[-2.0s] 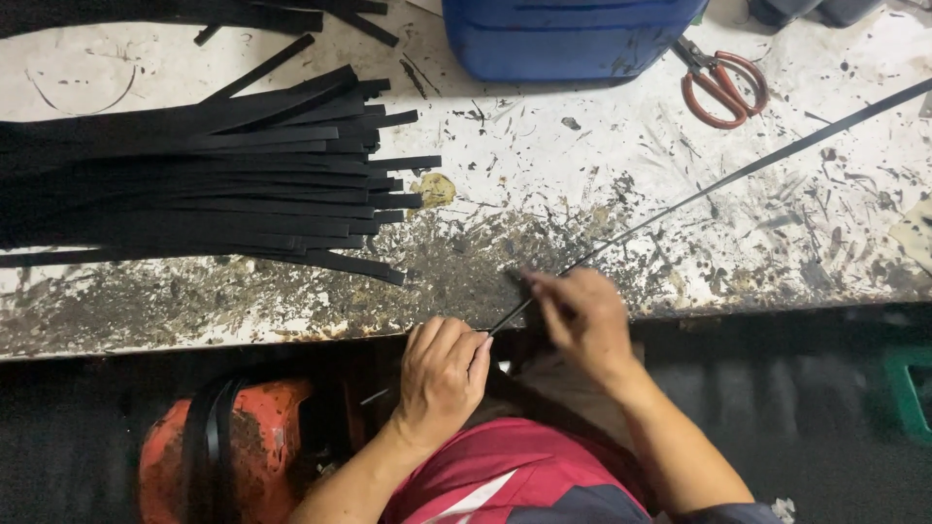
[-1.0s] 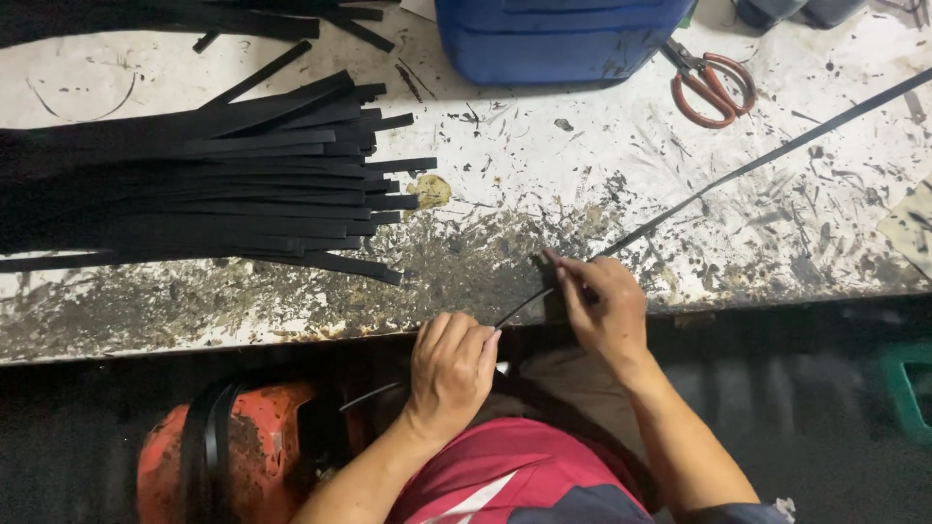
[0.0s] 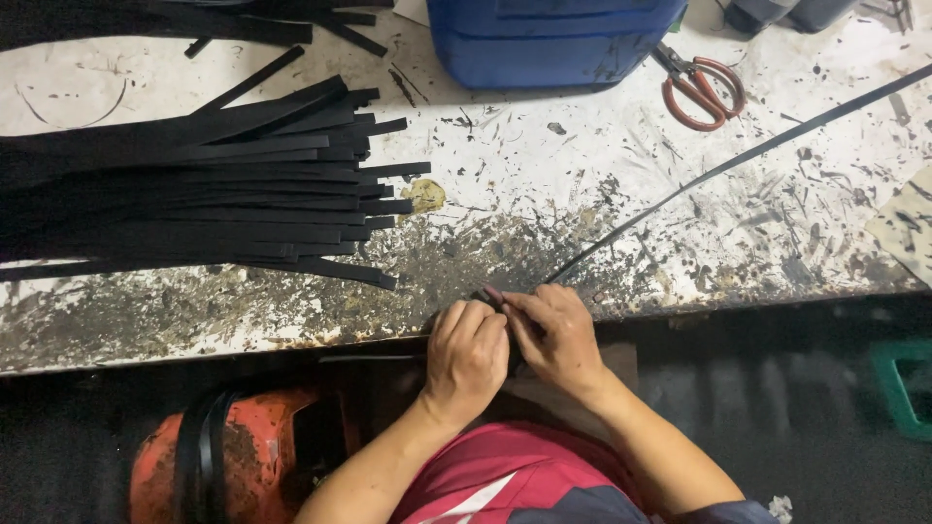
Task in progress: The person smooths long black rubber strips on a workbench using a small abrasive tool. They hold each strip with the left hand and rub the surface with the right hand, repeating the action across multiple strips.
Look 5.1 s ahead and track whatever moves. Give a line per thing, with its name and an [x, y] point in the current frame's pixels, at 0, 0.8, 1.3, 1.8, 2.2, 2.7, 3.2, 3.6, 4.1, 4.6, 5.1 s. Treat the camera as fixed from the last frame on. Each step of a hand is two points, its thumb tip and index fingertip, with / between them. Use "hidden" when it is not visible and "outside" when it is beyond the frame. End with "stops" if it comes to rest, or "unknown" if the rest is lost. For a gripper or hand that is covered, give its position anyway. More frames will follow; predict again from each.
long black rubber strip: [642, 215] [636, 216] [641, 218] [637, 224] [638, 222] [630, 227] stops
small dark reddish abrasive tool: [494, 295] [522, 273] [497, 294] [538, 263] [536, 259] [526, 272] [502, 284] [535, 261] [502, 283] [541, 262] [539, 261]
left hand: [503, 320]/[502, 323] [480, 341]/[473, 349] [501, 325]/[495, 327] [484, 339]/[481, 344] [497, 331]/[490, 322] [493, 333]/[487, 335] [483, 336]/[480, 339] [478, 343]/[476, 344] [500, 323]/[495, 326] [484, 337]/[479, 341] [507, 317]/[500, 318]
right hand: [507, 310]/[501, 299] [530, 280]/[519, 278] [508, 309]/[503, 299] [550, 272]/[541, 265] [546, 273]/[542, 265] [530, 285]/[525, 276] [514, 293]/[498, 279] [544, 274]/[540, 269] [514, 296]/[512, 286] [541, 276]/[537, 269] [547, 274]/[547, 267]

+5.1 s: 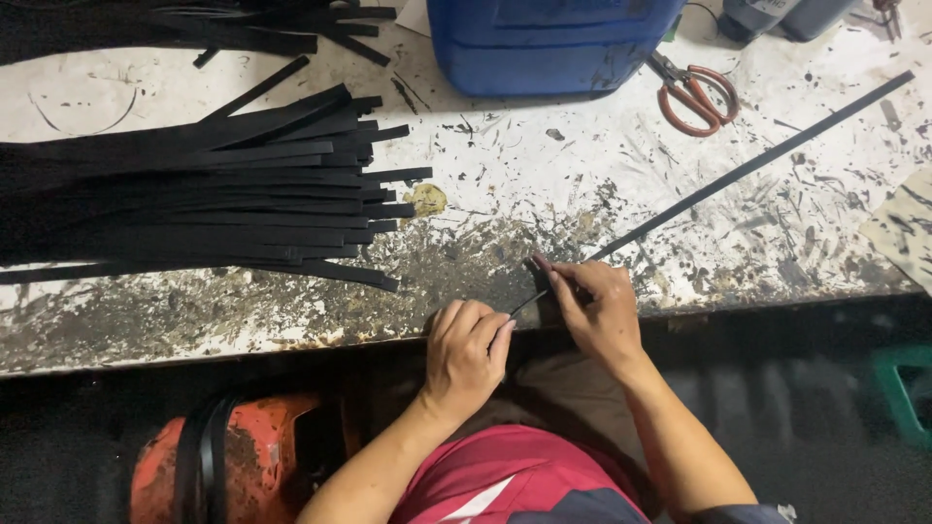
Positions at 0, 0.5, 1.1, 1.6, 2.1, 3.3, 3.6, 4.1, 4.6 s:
long black rubber strip: [631, 236] [622, 240] [626, 247] [622, 241] [623, 240] [630, 257] [628, 252] [616, 246] [620, 241]
small dark reddish abrasive tool: [543, 265] [489, 300] [552, 272] [542, 271] [507, 288] [549, 280] [528, 282] [524, 277] [549, 259]
left hand: [511, 320]/[505, 321] [492, 327]/[491, 337] [493, 335]/[492, 339] [500, 327]/[494, 326] [501, 330]/[494, 333] [490, 343]/[488, 346] [517, 320]/[513, 321] [500, 328]/[495, 331] [508, 323]/[502, 318]
right hand: [550, 277]/[550, 271] [504, 311]/[496, 301] [560, 278]/[560, 280] [547, 283]/[550, 278] [516, 300]/[513, 295] [561, 291]/[559, 290] [533, 297]/[534, 289] [529, 292]/[528, 287] [553, 270]/[556, 265]

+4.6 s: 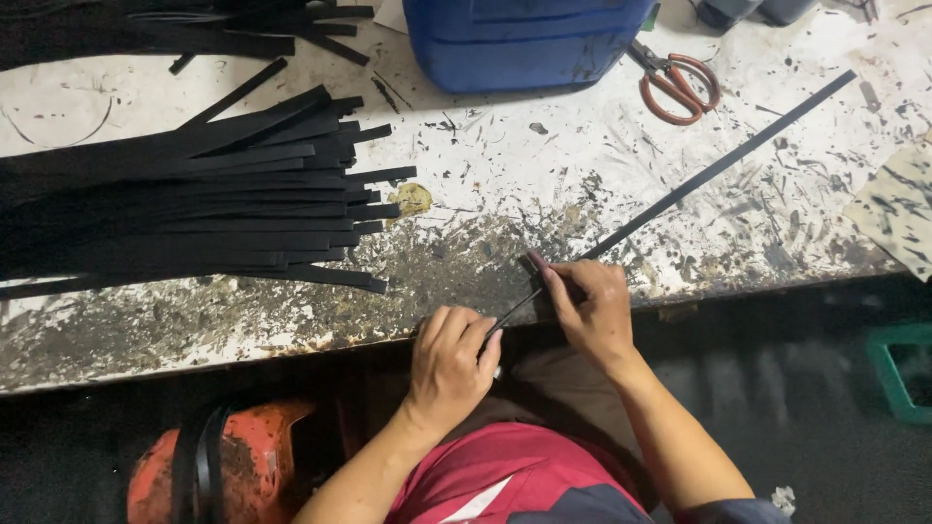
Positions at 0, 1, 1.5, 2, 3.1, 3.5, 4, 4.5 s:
small dark reddish abrasive tool: [539, 263] [502, 294] [506, 292] [505, 289] [539, 265] [509, 287] [515, 287] [531, 272]
left hand: [499, 330]/[492, 325] [486, 339]/[484, 341] [486, 341]/[482, 340] [506, 319]/[503, 323] [486, 336]/[481, 345] [509, 320]/[507, 325] [503, 329]/[498, 331] [501, 328]/[496, 331]
right hand: [543, 274]/[545, 269] [509, 310]/[510, 302] [516, 307]/[515, 300] [513, 302]/[515, 296] [547, 276]/[549, 277] [516, 302]/[517, 296] [525, 302]/[527, 298] [539, 286]/[543, 283]

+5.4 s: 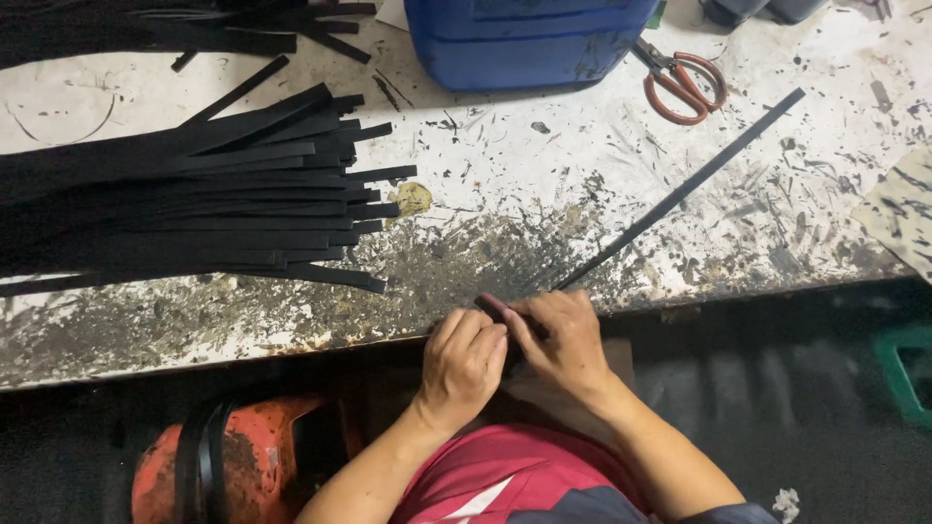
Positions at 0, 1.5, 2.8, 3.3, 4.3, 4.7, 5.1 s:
long black rubber strip: [596, 261] [603, 245] [613, 234] [601, 240] [581, 247] [568, 257] [566, 257]
small dark reddish abrasive tool: [494, 306] [553, 254] [555, 250] [541, 261] [507, 275] [483, 293] [477, 297]
left hand: [503, 328]/[503, 331] [501, 331]/[496, 335] [519, 325]/[541, 298] [487, 324]/[503, 314] [480, 326]/[474, 326] stops
right hand: [506, 316]/[511, 311] [561, 267]/[564, 267] [569, 257]/[567, 259] [557, 271]/[558, 271] [519, 282]/[525, 280] [497, 301]/[502, 303] [491, 308]/[497, 308]

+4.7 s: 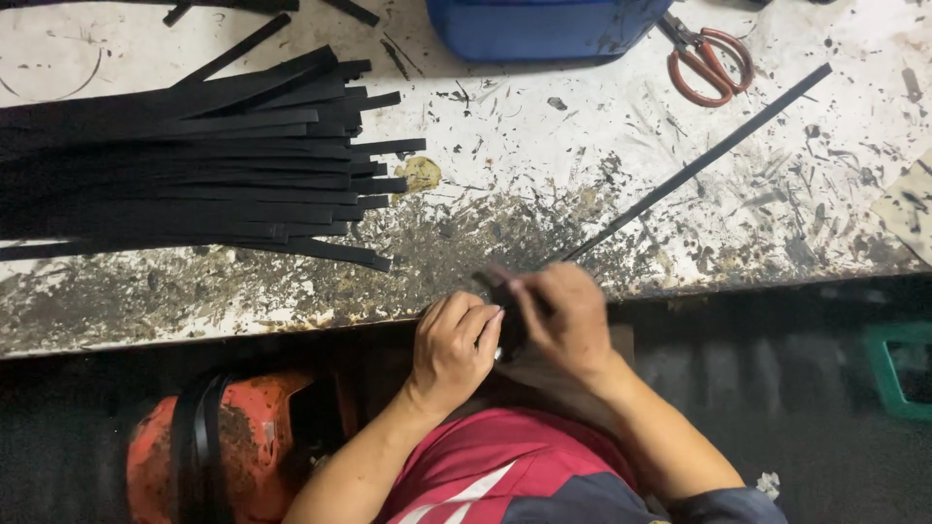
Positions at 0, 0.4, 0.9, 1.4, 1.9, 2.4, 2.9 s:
long black rubber strip: [593, 242] [591, 242] [601, 230] [616, 216] [628, 230] [630, 235] [637, 228]
small dark reddish abrasive tool: [501, 277] [492, 280] [537, 240] [566, 223] [567, 243] [566, 253] [570, 240]
left hand: [500, 311]/[495, 313] [500, 312]/[495, 314] [497, 311]/[493, 314] [523, 294]/[516, 290] [522, 306]/[521, 306] stops
right hand: [515, 285]/[520, 287] [507, 292]/[513, 292] [549, 250]/[554, 255] [577, 233]/[584, 236] [576, 253]/[579, 254] [571, 263]/[572, 262] [576, 250]/[581, 254]

